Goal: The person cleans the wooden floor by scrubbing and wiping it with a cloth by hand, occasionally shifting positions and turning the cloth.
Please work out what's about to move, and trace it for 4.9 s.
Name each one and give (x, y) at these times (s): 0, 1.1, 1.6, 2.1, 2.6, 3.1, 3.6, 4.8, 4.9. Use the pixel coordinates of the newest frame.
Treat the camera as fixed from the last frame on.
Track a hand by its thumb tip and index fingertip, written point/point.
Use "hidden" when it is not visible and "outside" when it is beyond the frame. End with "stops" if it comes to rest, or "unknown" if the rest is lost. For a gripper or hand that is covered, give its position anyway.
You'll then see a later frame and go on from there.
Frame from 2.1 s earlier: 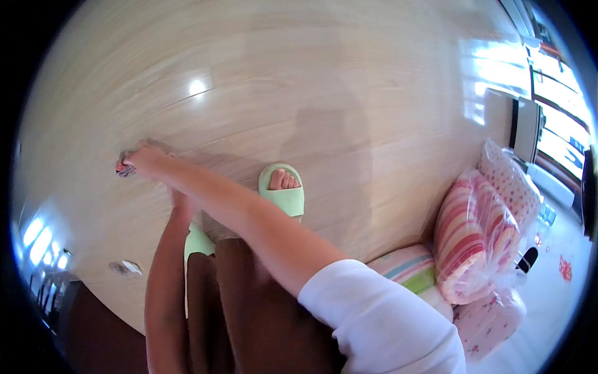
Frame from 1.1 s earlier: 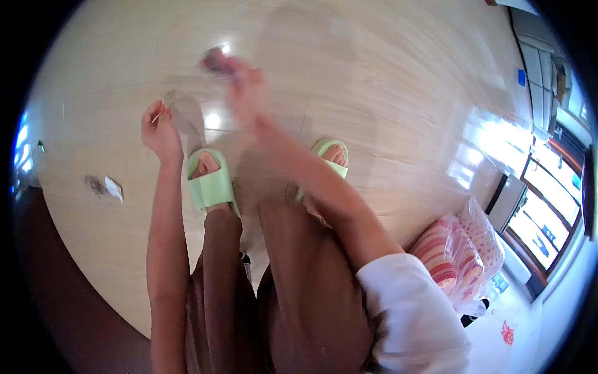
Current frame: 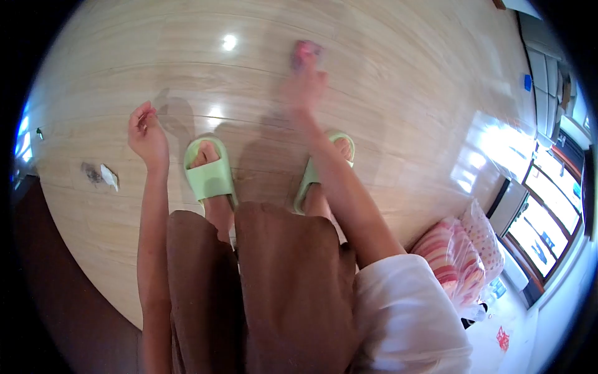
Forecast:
pink and grey cloth: (306, 55) (267, 52) (346, 22) (143, 72) (373, 19) (120, 114) (278, 20) (132, 106) (151, 83)
left hand: (150, 114)/(148, 103) (173, 99)/(177, 90) (170, 112)/(172, 100) (151, 108)/(149, 97) (150, 122)/(148, 104) (123, 137)/(114, 122) (122, 152)/(115, 141) (111, 132)/(113, 127) (120, 130)/(117, 127)
right hand: (299, 74)/(307, 57) (266, 72)/(267, 54) (355, 28)/(359, 10) (150, 81)/(148, 68) (367, 28)/(378, 19) (129, 123)/(128, 104) (272, 35)/(281, 14) (142, 96)/(134, 96) (161, 77)/(155, 76)

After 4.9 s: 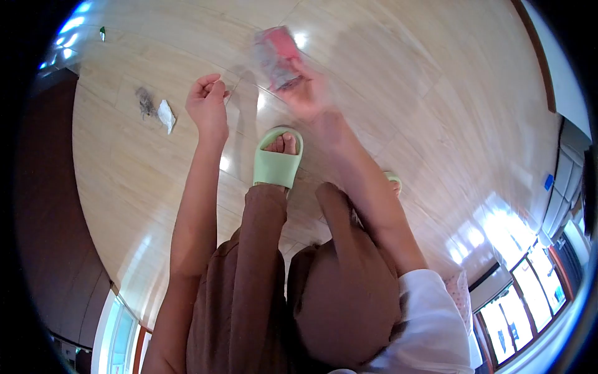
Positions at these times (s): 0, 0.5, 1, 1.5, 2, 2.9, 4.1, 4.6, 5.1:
pink and grey cloth: (278, 57) (350, 65) (351, 68) (330, 76) (330, 71) (311, 68) (303, 82) (316, 74) (369, 94)
left hand: (222, 80)/(218, 75) (280, 78)/(281, 54) (301, 69)/(306, 41) (328, 71)/(314, 72) (231, 68)/(232, 65) (270, 80)/(273, 81) (266, 71)/(278, 66) (309, 82)/(315, 73) (339, 70)/(358, 63)
right hand: (294, 59)/(283, 52) (367, 73)/(356, 65) (369, 77)/(354, 63) (349, 80)/(337, 66) (347, 76)/(337, 63) (325, 71)/(317, 58) (343, 68)/(331, 72) (323, 84)/(325, 78) (403, 83)/(422, 77)

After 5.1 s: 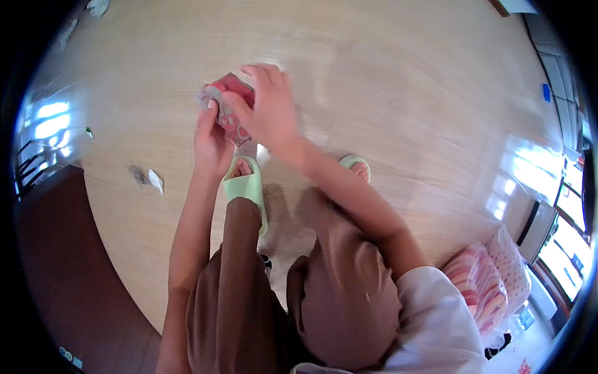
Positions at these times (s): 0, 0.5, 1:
pink and grey cloth: (229, 107) (179, 140) hidden
left hand: (207, 103)/(223, 89) (88, 155)/(147, 87) unknown
right hand: (234, 85)/(251, 68) (229, 98)/(254, 69) unknown

